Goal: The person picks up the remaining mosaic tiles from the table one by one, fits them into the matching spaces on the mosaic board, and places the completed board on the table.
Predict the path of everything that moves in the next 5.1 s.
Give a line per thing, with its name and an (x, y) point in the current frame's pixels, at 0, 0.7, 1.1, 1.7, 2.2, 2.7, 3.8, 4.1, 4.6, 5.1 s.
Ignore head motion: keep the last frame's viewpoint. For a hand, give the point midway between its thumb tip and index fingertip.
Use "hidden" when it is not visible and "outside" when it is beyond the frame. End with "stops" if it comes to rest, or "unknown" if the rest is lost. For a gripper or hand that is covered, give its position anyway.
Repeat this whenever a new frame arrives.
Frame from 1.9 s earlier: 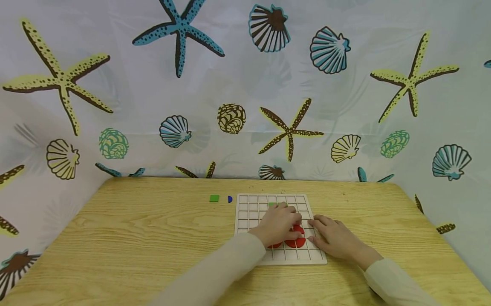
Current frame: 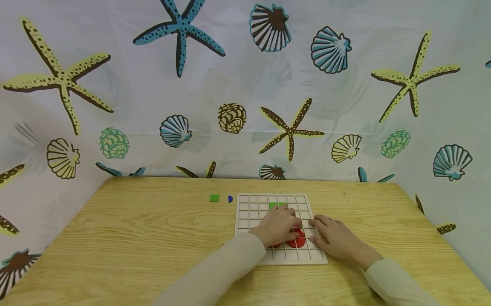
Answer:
left hand: (282, 223) (279, 222) (273, 220) (259, 213) (240, 202) (226, 196) (220, 193) stops

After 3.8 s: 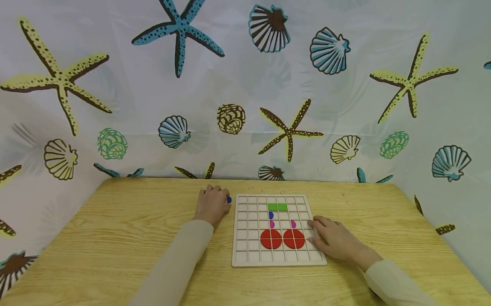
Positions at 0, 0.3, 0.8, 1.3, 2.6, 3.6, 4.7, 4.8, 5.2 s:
blue semicircle tile: (229, 200) (229, 199) (229, 199) (229, 200) (255, 205) (282, 212) (291, 214) stops
left hand: (219, 194) (220, 193) (219, 194) (219, 195) (243, 201) (267, 207) (276, 208) stops

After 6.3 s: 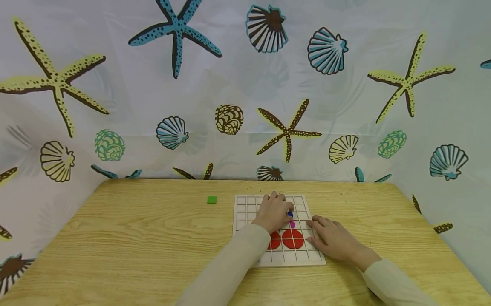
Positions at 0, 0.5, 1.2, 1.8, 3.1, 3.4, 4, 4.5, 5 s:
left hand: (276, 208) (275, 208) (266, 206) (247, 202) (207, 194) stops

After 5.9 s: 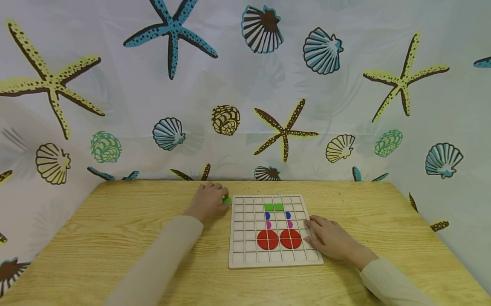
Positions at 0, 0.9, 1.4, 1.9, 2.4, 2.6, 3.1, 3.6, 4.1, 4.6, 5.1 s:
green square tile: (227, 201) (259, 206) (271, 208) (282, 207) (286, 205) (287, 205) stops
left hand: (218, 197) (246, 202) (259, 203) (268, 202) stops

